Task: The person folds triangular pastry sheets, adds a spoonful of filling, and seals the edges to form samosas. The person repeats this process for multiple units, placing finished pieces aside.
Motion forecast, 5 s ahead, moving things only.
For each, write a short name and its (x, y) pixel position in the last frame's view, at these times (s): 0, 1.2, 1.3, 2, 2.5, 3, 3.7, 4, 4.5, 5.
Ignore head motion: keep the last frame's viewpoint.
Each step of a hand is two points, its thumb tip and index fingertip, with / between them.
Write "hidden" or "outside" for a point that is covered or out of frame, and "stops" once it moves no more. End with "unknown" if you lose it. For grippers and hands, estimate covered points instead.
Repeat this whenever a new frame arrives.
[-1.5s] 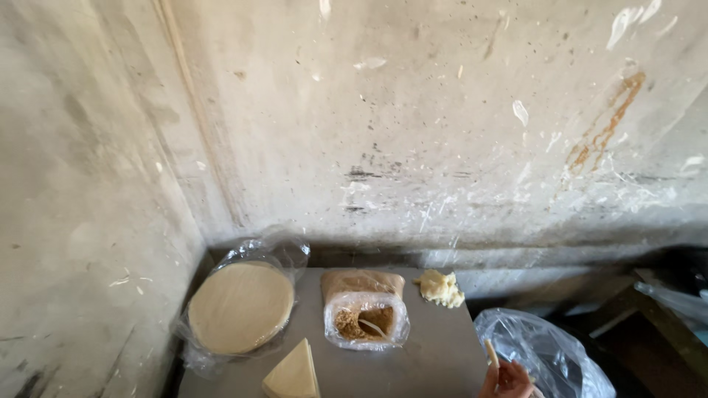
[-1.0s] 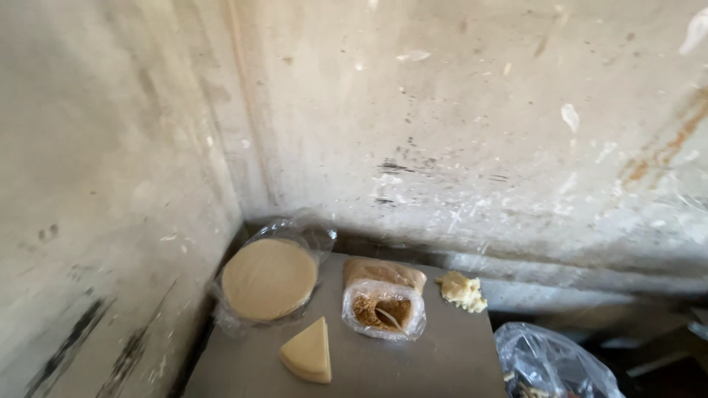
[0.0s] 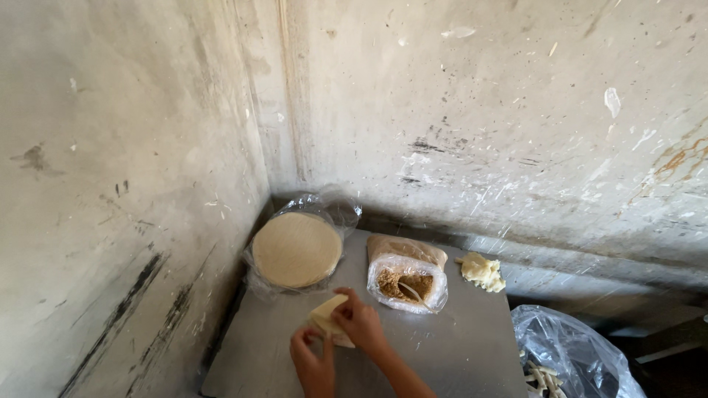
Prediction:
triangular pastry sheet: (329, 310) (419, 348) stops
right hand: (335, 312)/(338, 291) (482, 301)/(484, 279) (486, 300)/(485, 271) (458, 332)/(446, 315) (437, 348)/(419, 325) (442, 350)/(420, 322) (445, 358)/(418, 327) (436, 364)/(421, 343) (422, 306)/(423, 301) (440, 311)/(434, 307)

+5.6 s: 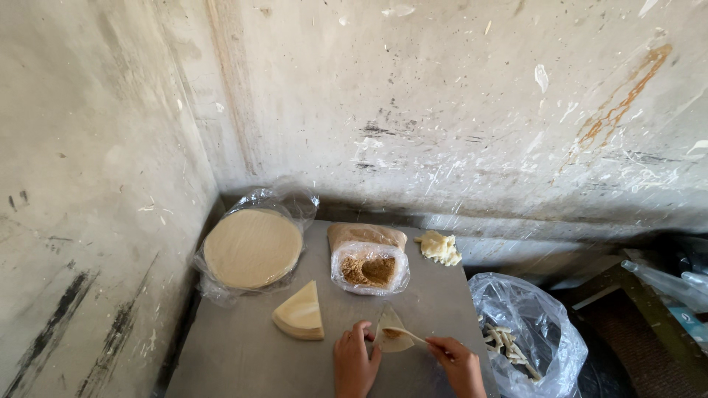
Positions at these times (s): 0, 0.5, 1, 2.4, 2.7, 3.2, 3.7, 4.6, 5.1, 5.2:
small plastic spoon: (400, 333) (407, 310) (376, 280) stops
triangular pastry sheet: (392, 333) (391, 332) (391, 333) (388, 325) (389, 322) (387, 321) (387, 319) (395, 297) (530, 333) hidden
triangular pastry sheet: hidden hidden hidden hidden hidden hidden hidden (305, 303) (318, 301) (318, 316)
left hand: (377, 347)/(368, 324) (377, 346)/(368, 322) (378, 353)/(374, 327) (383, 337)/(380, 331) (384, 324)/(378, 322) (384, 326)/(379, 322) (377, 318)/(367, 306) (310, 324)/(301, 318) (302, 307)/(301, 308) (308, 301)/(308, 303)
right hand: (432, 348)/(430, 341) (436, 328)/(435, 321) (407, 319)/(415, 308) (397, 339)/(398, 332) (397, 325)/(404, 322) (396, 327)/(397, 322) (404, 336)/(392, 312) (399, 307)/(396, 294) (534, 321)/(543, 319) (533, 319)/(546, 315)

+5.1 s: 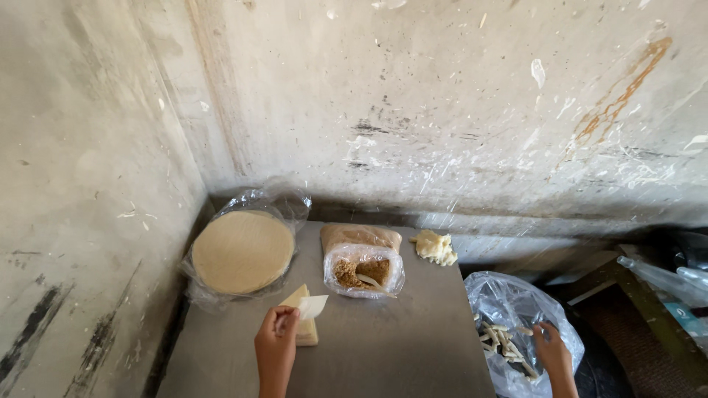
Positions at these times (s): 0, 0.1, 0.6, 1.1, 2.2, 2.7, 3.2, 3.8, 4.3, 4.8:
triangular pastry sheet: (311, 306) (312, 322) (387, 354) (390, 354) (376, 360) stops
left hand: (295, 313)/(293, 314) (301, 306)/(301, 308) (377, 347)/(367, 335) (373, 349)/(365, 345) (366, 359)/(355, 347) stops
right hand: (531, 319)/(539, 318) (530, 318)/(542, 314) (459, 283)/(454, 259) (459, 275)/(444, 260) (399, 363)/(385, 335) (423, 344)/(395, 316) (419, 360)/(393, 336) (422, 351)/(387, 326) (423, 341)/(388, 318) (413, 352)/(386, 327)

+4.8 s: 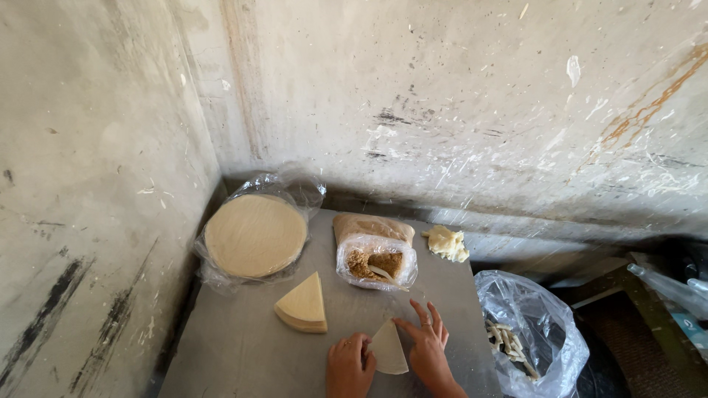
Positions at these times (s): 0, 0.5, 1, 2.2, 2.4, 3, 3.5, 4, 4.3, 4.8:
small plastic spoon: (382, 273) (382, 273) (382, 273) (383, 274) (387, 271) (388, 270) (396, 332) (397, 362) (402, 353) (387, 273)
left hand: (371, 353)/(367, 342) (370, 355)/(367, 344) (371, 355)/(368, 344) (376, 355)/(370, 343) (376, 354)/(369, 344) (375, 356)/(369, 341) (373, 356)/(368, 342) (370, 359)/(368, 342) (371, 360)/(369, 342) (371, 371)/(374, 348)
right hand: (422, 346)/(396, 320) (417, 342)/(391, 316) (418, 346)/(392, 318) (397, 287)/(397, 281) (405, 283)/(405, 279) (410, 281)/(406, 278) (426, 343)/(420, 341) (426, 380)/(426, 373) (429, 370)/(428, 363) (410, 319)/(416, 303)

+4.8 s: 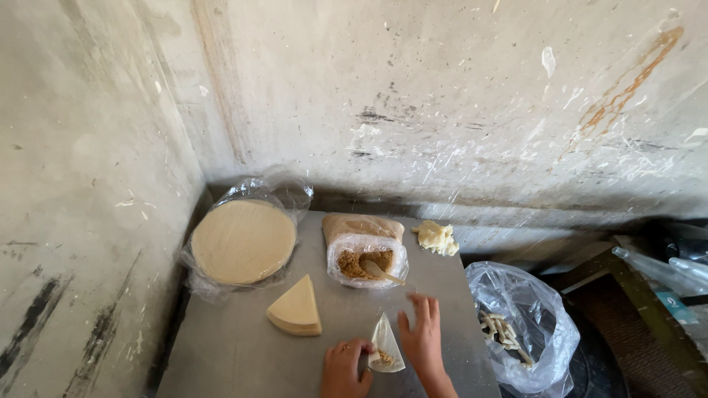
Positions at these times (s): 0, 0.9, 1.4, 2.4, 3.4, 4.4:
triangular pastry sheet: (384, 347) (384, 342) (381, 339) (383, 336) (390, 314) hidden
triangular pastry sheet: hidden hidden hidden hidden (303, 298) (395, 332)
left hand: (367, 372)/(369, 348) (376, 350)/(372, 347) (374, 347)/(370, 344) (376, 343)/(371, 341) (316, 323)/(307, 312) (403, 361)/(390, 344)
right hand: (402, 317)/(408, 301) (391, 355)/(397, 341) (388, 354)/(392, 348) (392, 352)/(394, 343) (400, 321)/(400, 299) (471, 262)/(472, 253)

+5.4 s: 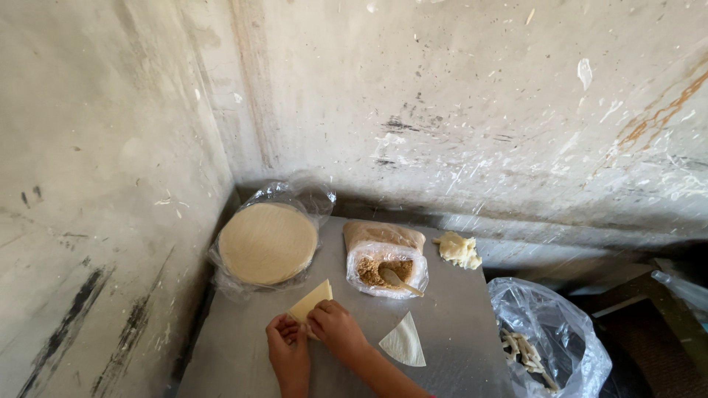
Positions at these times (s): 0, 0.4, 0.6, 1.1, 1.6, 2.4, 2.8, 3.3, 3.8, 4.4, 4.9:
triangular pastry sheet: (313, 300) (311, 306) (351, 289) (447, 343) stops
triangular pastry sheet: hidden hidden hidden (328, 316) (317, 309) (377, 348) (379, 356) (420, 351) (403, 349) (397, 355) (395, 354)
thin translucent pastry sheet: hidden hidden hidden hidden hidden hidden hidden (304, 334) (301, 353) stops
left hand: (302, 325)/(286, 315) (302, 327)/(290, 318) (306, 326)/(305, 317) (318, 321)/(306, 306) (316, 311)/(309, 309) (377, 354)/(366, 334) (375, 355)/(363, 335) (357, 342)/(353, 322) (391, 362)/(386, 350) (382, 354)/(377, 351) (382, 357)/(373, 348)
right hand: (309, 322)/(312, 315) (320, 308)/(321, 305) (380, 288)/(374, 287) (457, 367)/(451, 347) (386, 356)/(388, 347) (387, 354)/(393, 331) (387, 362)/(395, 334) (414, 361)/(439, 334) (412, 356)/(431, 331) (412, 357)/(426, 337) (407, 360)/(419, 338)

